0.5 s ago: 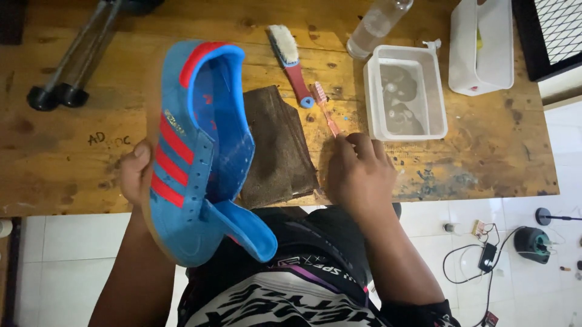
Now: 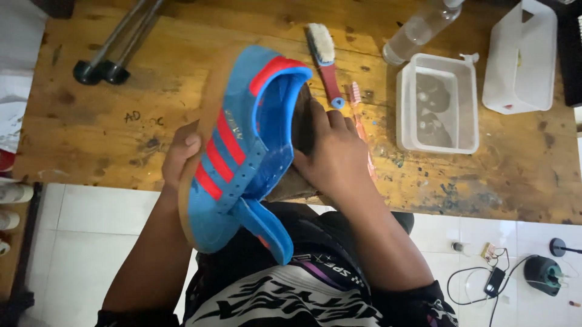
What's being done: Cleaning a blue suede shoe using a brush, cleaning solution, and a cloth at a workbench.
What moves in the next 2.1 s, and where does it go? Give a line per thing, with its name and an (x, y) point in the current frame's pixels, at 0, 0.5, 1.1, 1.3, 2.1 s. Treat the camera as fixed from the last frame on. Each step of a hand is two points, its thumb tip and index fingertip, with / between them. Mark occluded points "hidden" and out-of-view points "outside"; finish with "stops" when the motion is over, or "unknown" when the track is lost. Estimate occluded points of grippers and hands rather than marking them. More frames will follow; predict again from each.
blue suede shoe with red stripes: (241, 153) (249, 155) (253, 159) (249, 162) (251, 164)
brown cloth: (302, 136) (363, 126) (324, 162) (312, 166) (332, 170)
left hand: (197, 129)/(223, 126) (211, 136)/(223, 128) (230, 132)/(228, 144) (226, 135)/(228, 138) (228, 133)/(234, 142)
right hand: (287, 150)/(314, 102) (348, 157)/(370, 128) (264, 200)/(262, 196) (243, 212)/(237, 208) (284, 182)/(278, 174)

